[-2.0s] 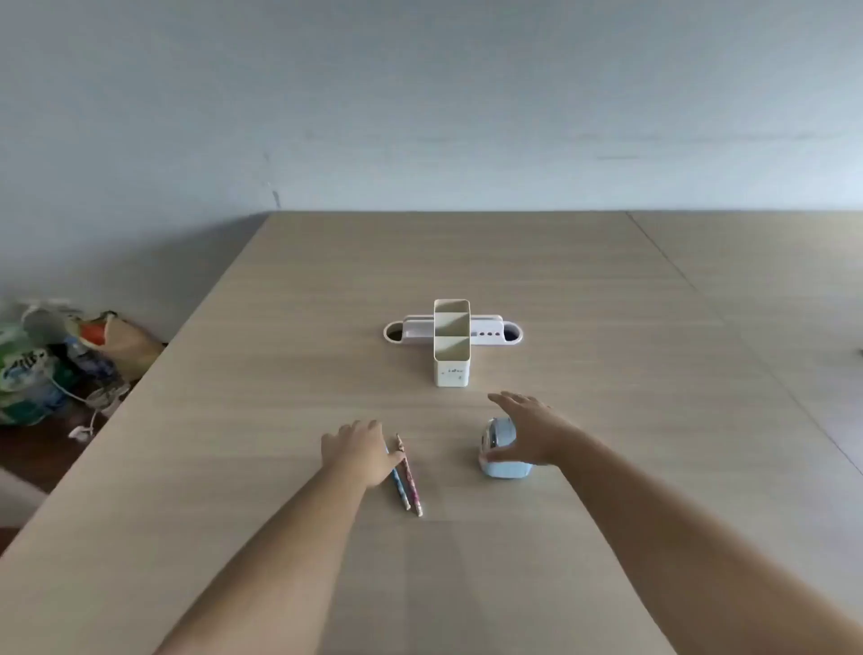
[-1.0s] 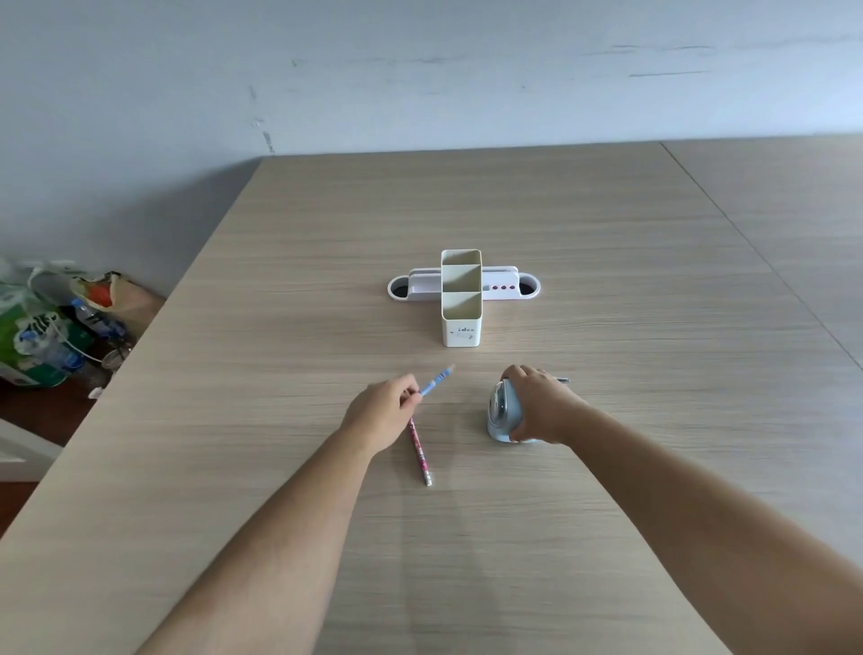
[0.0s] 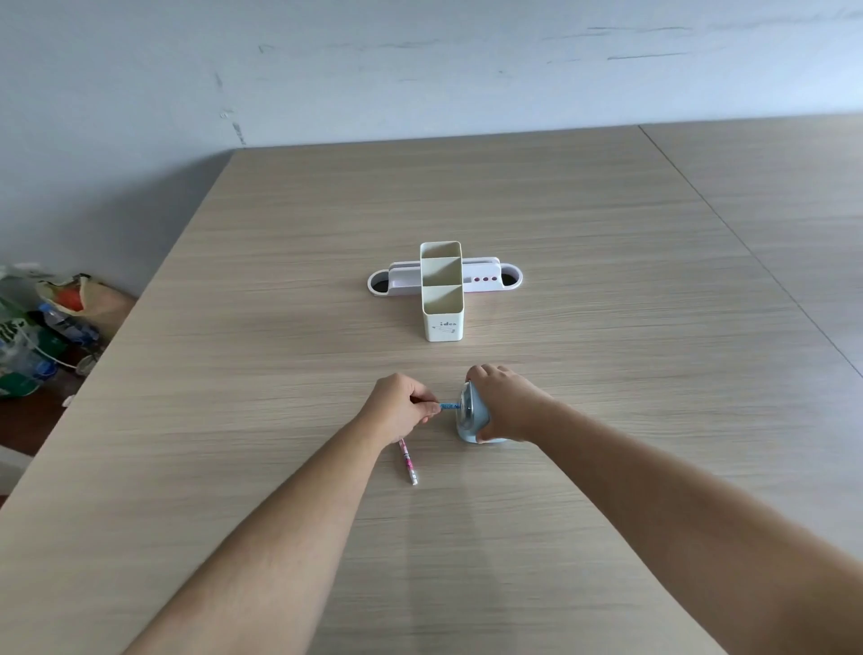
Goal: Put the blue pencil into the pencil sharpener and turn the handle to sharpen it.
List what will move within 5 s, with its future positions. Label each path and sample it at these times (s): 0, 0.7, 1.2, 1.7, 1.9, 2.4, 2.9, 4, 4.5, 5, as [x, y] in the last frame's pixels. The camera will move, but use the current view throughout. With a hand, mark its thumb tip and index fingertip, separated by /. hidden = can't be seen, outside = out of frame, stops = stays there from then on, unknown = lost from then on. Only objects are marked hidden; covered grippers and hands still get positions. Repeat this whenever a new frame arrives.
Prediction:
light blue crank pencil sharpener: [479, 412] [508, 415] [508, 411] [511, 412] [512, 413] [513, 409] [515, 410] stops
left hand: [438, 406]/[439, 411] [493, 425]/[493, 381] [498, 429]/[495, 379] [494, 421]/[496, 382] [497, 424]/[500, 382] stops
right hand: [475, 437]/[471, 381] [543, 438]/[539, 451] [536, 429]/[536, 438] [541, 427]/[539, 432] [529, 362]/[523, 367] [527, 371]/[523, 375] [535, 378]/[529, 383] [547, 437]/[542, 443] [551, 435]/[544, 440] [543, 440]/[532, 436]

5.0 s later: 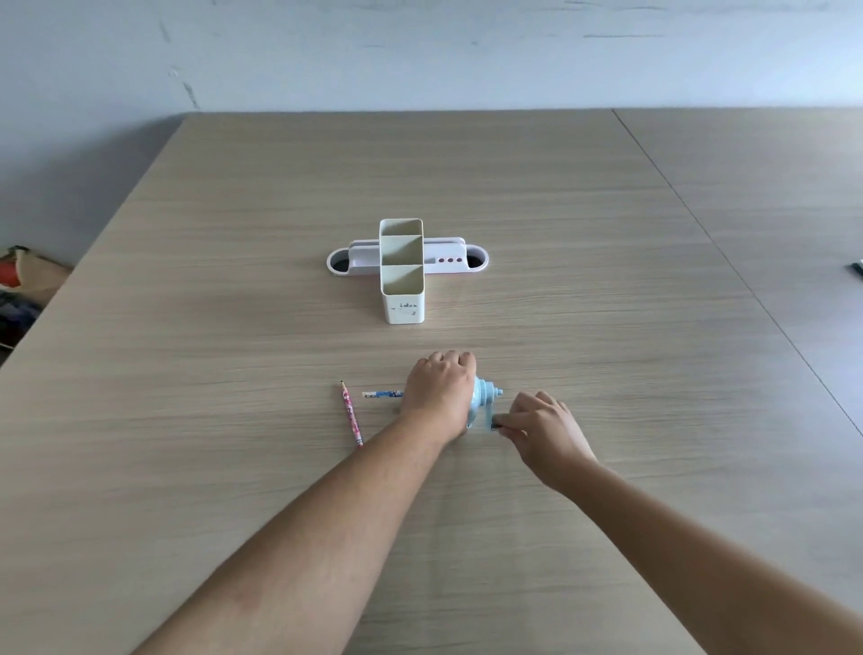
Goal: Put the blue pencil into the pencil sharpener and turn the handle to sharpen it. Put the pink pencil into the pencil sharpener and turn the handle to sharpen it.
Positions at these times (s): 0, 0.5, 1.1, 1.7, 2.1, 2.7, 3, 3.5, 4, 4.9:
blue pencil: [394, 394] [394, 394] [374, 401] [275, 455] [321, 430] stops
pink pencil: [352, 420] [352, 420] [352, 420] [352, 420] [346, 403] [374, 359] [384, 387] [396, 385] [415, 389] [405, 393]
light blue crank pencil sharpener: [473, 400] [450, 401] [444, 400] [453, 395] [453, 393] [454, 394] [455, 394] [455, 394] [456, 396] [481, 399]
left hand: [455, 413]/[462, 363] [406, 409]/[406, 358] [347, 387]/[351, 387] [312, 455]/[288, 458] [368, 424]/[346, 416] [350, 363]/[352, 364] [359, 382]/[364, 385] [366, 386]/[377, 396] [409, 396]/[408, 383] [474, 427]/[470, 366]
right hand: [499, 425]/[489, 421] [462, 370]/[456, 351] [443, 413]/[435, 354] [455, 407]/[446, 354] [452, 405]/[445, 351] [452, 406]/[445, 351] [452, 406]/[445, 350] [453, 407]/[446, 351] [448, 410]/[444, 349] [506, 390]/[503, 393]

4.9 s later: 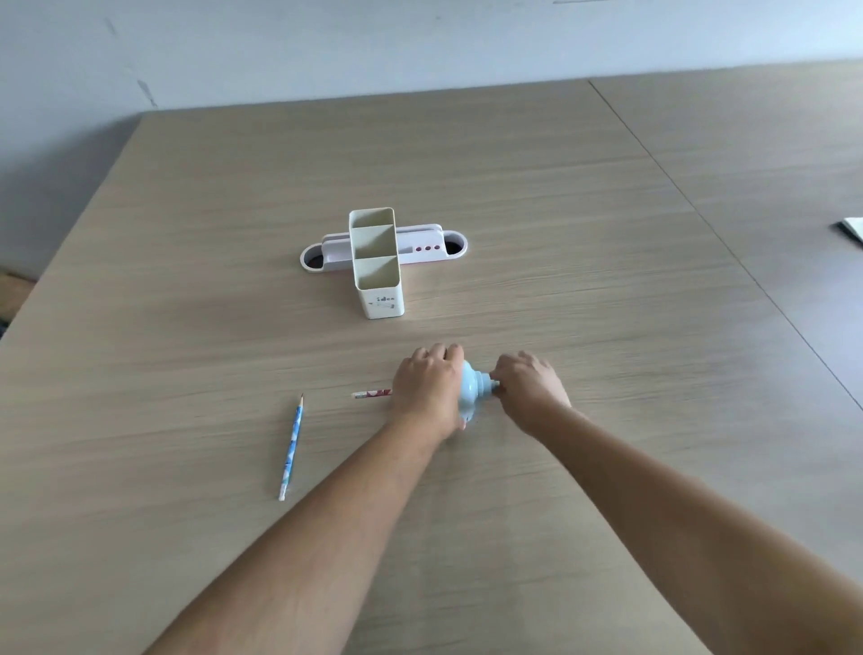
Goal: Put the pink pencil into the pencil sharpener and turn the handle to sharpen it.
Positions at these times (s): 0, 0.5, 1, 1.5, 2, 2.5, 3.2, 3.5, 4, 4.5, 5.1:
pink pencil: [383, 393] [383, 393] [383, 393] [383, 393] [383, 393] [383, 393] [383, 393] [383, 393] [383, 393] [403, 397] [327, 390]
light blue crank pencil sharpener: [465, 390] [465, 390] [465, 391] [467, 393] [468, 393] [468, 391] [469, 390] [471, 391] [468, 396] [440, 402] [440, 401]
left hand: [460, 420]/[453, 358] [453, 413]/[455, 360] [456, 413]/[458, 362] [455, 412]/[459, 360] [455, 412]/[460, 361] [456, 413]/[460, 359] [452, 411]/[458, 360] [456, 419]/[457, 360] [482, 435]/[471, 334] [408, 392]/[401, 382] [321, 416]/[309, 421]
right hand: [490, 379]/[488, 382] [490, 410]/[487, 413] [500, 416]/[496, 420] [502, 385]/[495, 390] [502, 362]/[497, 365] [496, 340]/[492, 343] [501, 422]/[496, 427] [492, 357]/[485, 357] [515, 384]/[504, 386] [431, 412]/[422, 358] [432, 409]/[423, 358]

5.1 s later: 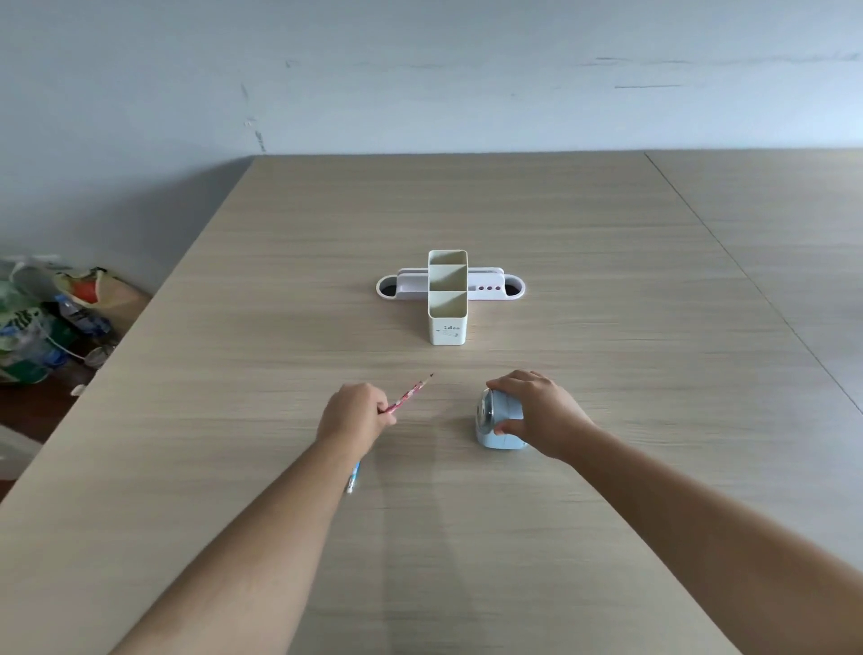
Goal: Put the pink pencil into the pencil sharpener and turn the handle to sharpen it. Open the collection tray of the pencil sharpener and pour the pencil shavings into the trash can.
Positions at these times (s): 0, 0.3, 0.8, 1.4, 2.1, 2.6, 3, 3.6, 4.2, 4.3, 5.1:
pink pencil: [402, 398] [394, 447] [389, 445] [460, 468] stops
light blue crank pencil sharpener: [502, 419] [492, 416] [489, 418] [503, 417] [501, 417] [500, 416] [489, 431] stops
translucent blue shavings tray: hidden hidden hidden hidden [523, 438] [601, 388] [338, 417] outside outside outside outside
left hand: [392, 421]/[382, 424] [403, 464]/[389, 467] [403, 449]/[381, 452] [501, 437]/[497, 381] [498, 434]/[496, 383] [509, 439]/[499, 365] [355, 467]/[310, 394] outside outside outside outside
right hand: [493, 426]/[487, 381] [484, 427]/[478, 381] [484, 428]/[479, 382] [554, 444]/[528, 449] [513, 452]/[512, 413] [615, 420]/[611, 366] [376, 442]/[340, 385] outside outside outside outside

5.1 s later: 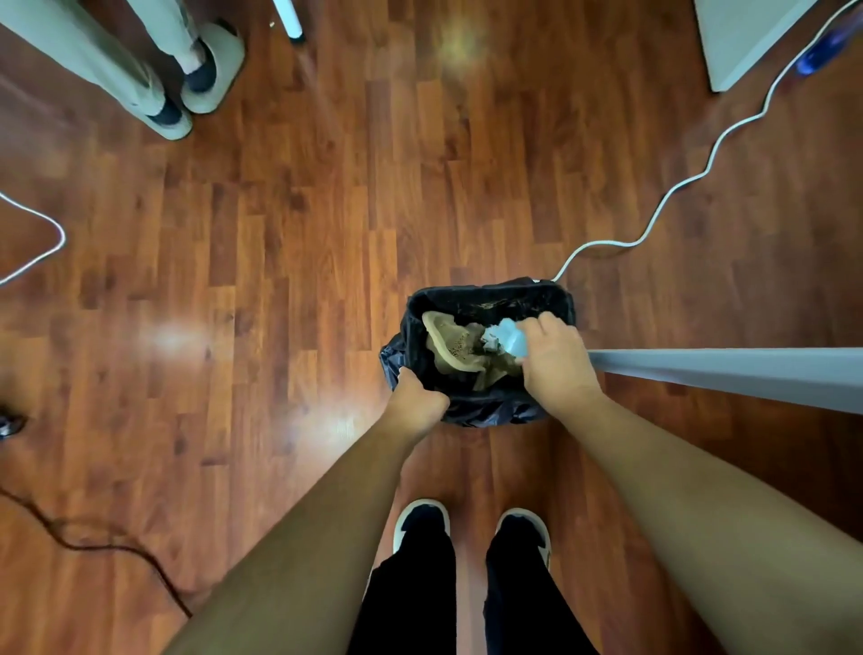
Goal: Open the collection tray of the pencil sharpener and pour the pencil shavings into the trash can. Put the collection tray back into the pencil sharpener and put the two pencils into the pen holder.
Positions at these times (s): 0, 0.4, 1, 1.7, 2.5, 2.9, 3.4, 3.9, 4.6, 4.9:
translucent blue shavings tray: [510, 338] [565, 324] hidden hidden hidden hidden hidden hidden hidden hidden
left hand: [439, 409]/[425, 380] [466, 392]/[468, 332] unknown
right hand: [522, 362]/[516, 331] [601, 334]/[594, 311] unknown

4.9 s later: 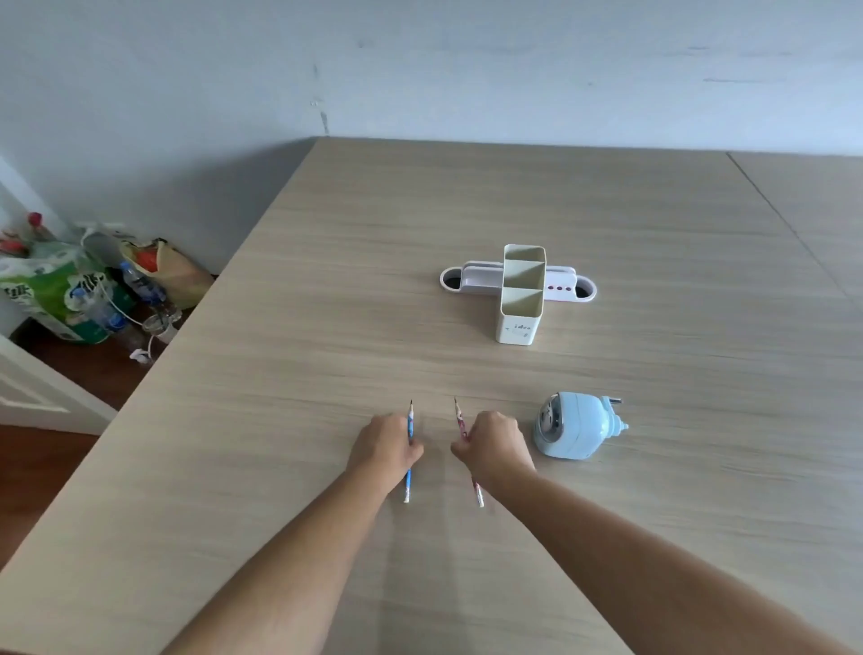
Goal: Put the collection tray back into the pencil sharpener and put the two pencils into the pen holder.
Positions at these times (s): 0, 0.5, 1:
blue pencil: [410, 451] [487, 266] [491, 304]
pink pencil: [468, 451] [560, 263] [539, 296]
left hand: [408, 441]/[399, 451] [492, 256]/[490, 261] [506, 294]/[500, 298]
right hand: [467, 444]/[478, 453] [570, 254]/[565, 258] [545, 293]/[546, 294]

